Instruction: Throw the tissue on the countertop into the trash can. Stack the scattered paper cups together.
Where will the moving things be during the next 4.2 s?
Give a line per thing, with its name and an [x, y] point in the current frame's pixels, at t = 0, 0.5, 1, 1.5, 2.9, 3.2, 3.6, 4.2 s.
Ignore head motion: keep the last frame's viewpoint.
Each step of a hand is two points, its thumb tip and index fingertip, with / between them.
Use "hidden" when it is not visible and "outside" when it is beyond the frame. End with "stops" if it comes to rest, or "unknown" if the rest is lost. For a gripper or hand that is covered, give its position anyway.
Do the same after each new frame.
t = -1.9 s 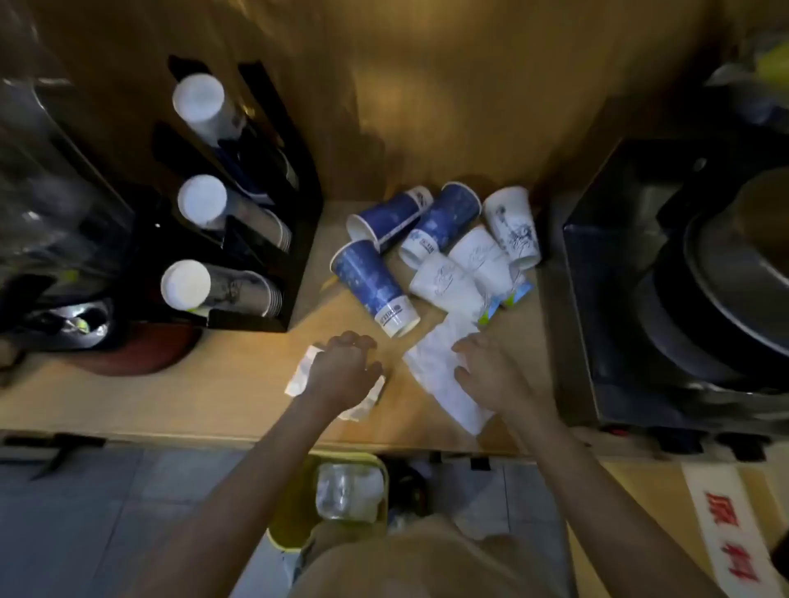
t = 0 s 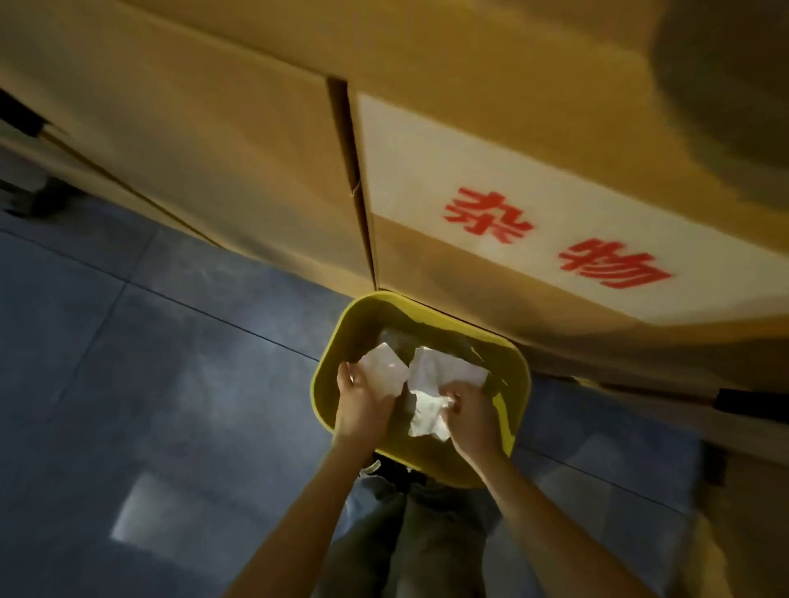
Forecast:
small crumpled white tissue: [382, 370] [400, 376] [400, 376] [400, 376] hidden hidden hidden hidden
left hand: [391, 396]/[359, 363] [397, 386]/[388, 381] [500, 214]/[492, 277] unknown
right hand: [445, 404]/[439, 394] [435, 395]/[434, 380] [537, 245]/[519, 272] unknown

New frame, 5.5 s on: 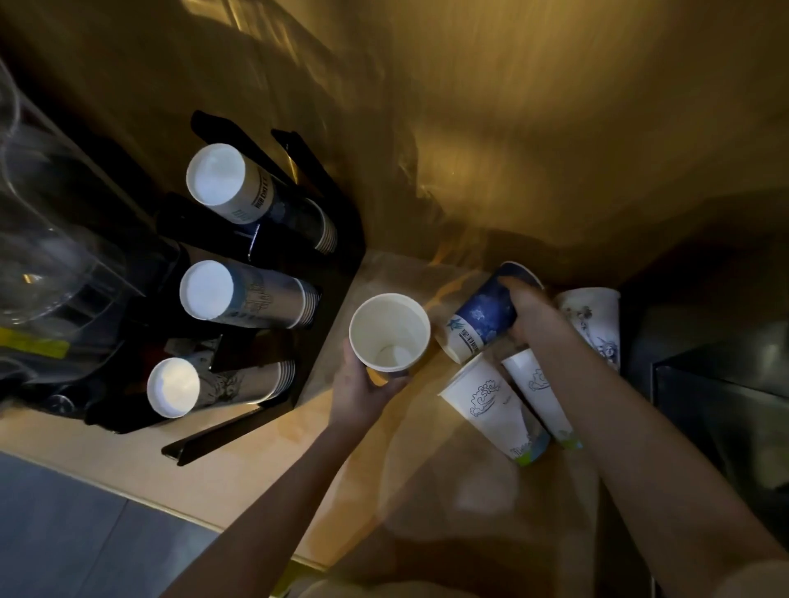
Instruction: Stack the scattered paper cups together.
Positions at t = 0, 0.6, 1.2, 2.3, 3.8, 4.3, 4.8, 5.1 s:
blue paper cup: [388, 360] [391, 353] [393, 355] [345, 370] [351, 368] stops
blue paper cup: [390, 333] [392, 330] [394, 343] [344, 360] stops
blue paper cup: [487, 314] [470, 231] [392, 326] [339, 345] [335, 340] stops
white printed paper cup: [493, 409] [493, 409] [493, 409] [493, 409] [486, 406] [492, 426] [487, 443] [486, 446]
white printed paper cup: [539, 392] [539, 392] [539, 392] [539, 392] [543, 392] [598, 362] [495, 401] [495, 417]
left hand: [409, 375]/[364, 321] [409, 374]/[366, 317] [412, 370]/[367, 317] [367, 402]/[293, 335] [510, 419]/[459, 378] [502, 465]/[463, 399] [499, 463]/[462, 394] [505, 470]/[463, 409]
right hand: [494, 279]/[491, 285] [491, 196]/[487, 208] [372, 366]/[420, 293] [345, 395]/[385, 303] [542, 438]/[574, 400] [558, 415]/[621, 374] [478, 456]/[537, 391] [467, 461]/[537, 383]

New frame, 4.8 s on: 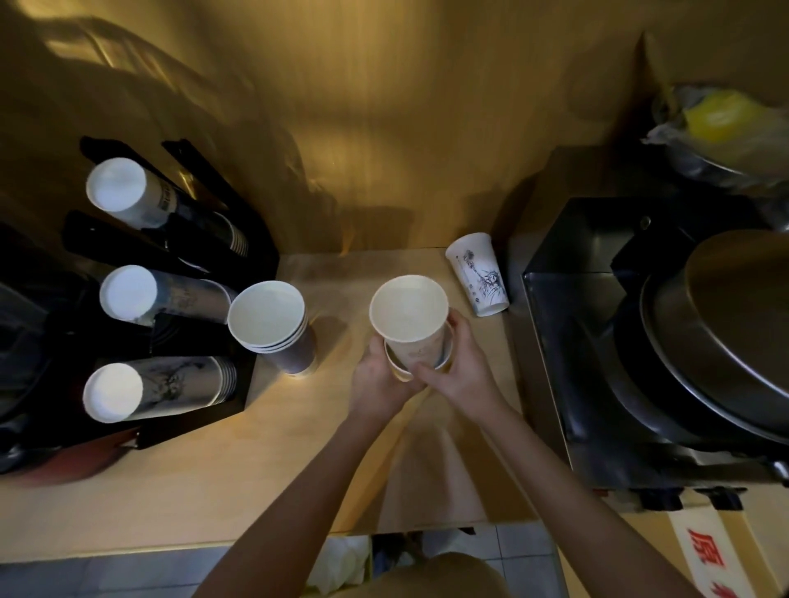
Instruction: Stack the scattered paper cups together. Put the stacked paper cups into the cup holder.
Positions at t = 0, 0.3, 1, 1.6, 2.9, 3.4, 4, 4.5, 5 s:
white printed paper cup: [417, 364] [416, 366] [418, 345] [417, 346] [420, 353] [378, 313] [86, 306] outside [86, 400]
white printed paper cup: [411, 323] [416, 340] [420, 328] [421, 329] [422, 342] [374, 302] [91, 421] hidden hidden
white printed paper cup: [478, 274] [478, 274] [485, 235] [472, 247] [425, 319] [234, 343] hidden hidden hidden
left hand: [430, 377]/[388, 335] [435, 378]/[393, 347] [432, 362]/[395, 320] [432, 363]/[397, 324] [436, 367]/[396, 329] [363, 337]/[334, 238] [6, 435]/[20, 360] outside [85, 430]/[35, 369]
right hand: [408, 368]/[441, 309] [403, 377]/[439, 303] [455, 278]/[475, 256] [452, 293]/[493, 276] [427, 312]/[442, 303] [404, 241]/[389, 292] [52, 365]/[83, 313] outside/[37, 337] [91, 428]/[97, 358]

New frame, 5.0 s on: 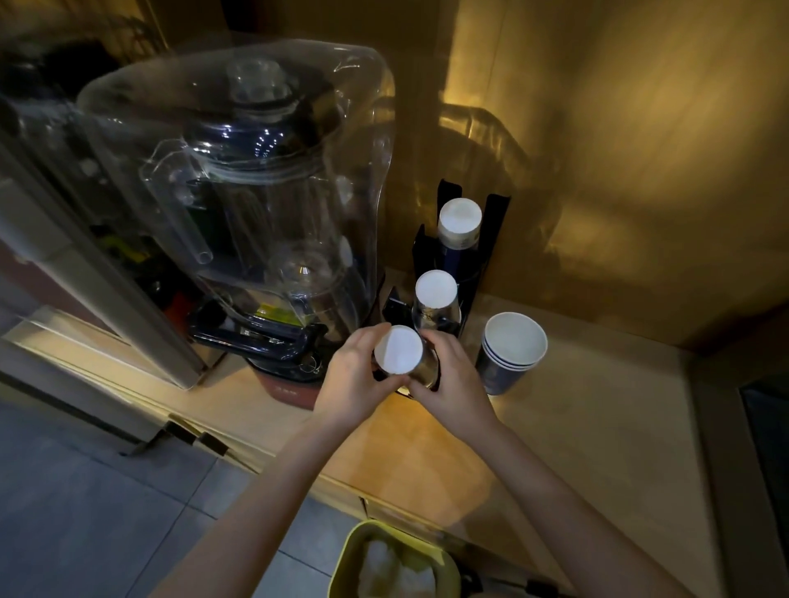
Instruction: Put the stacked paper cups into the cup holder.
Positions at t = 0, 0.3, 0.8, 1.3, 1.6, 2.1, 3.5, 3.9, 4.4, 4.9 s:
blue paper cup: [502, 370] [502, 370] [502, 370] [502, 370] [503, 373] [523, 367] [494, 217] [476, 213] hidden hidden
blue paper cup: [508, 358] [508, 358] [508, 358] [508, 358] [510, 360] [529, 352] [504, 201] [482, 198] hidden hidden
blue paper cup: [514, 340] [514, 340] [514, 340] [514, 340] [518, 339] [537, 330] [519, 163] [485, 163] [467, 197] [466, 216]
left hand: [408, 375]/[391, 321] [415, 374]/[396, 324] [425, 360]/[406, 321] [528, 339]/[517, 313] [504, 339]/[487, 305] [507, 312]/[503, 340] [538, 213]/[502, 100] [511, 168]/[489, 93] [486, 201]/[460, 153] [479, 228]/[459, 182]
right hand: [402, 375]/[418, 328] [411, 371]/[422, 330] [429, 351]/[428, 338] [537, 334]/[546, 310] [538, 345]/[542, 342] [564, 324]/[560, 336] [479, 226]/[500, 182] [451, 221]/[477, 176] [471, 219]/[486, 184] [472, 232]/[482, 201]

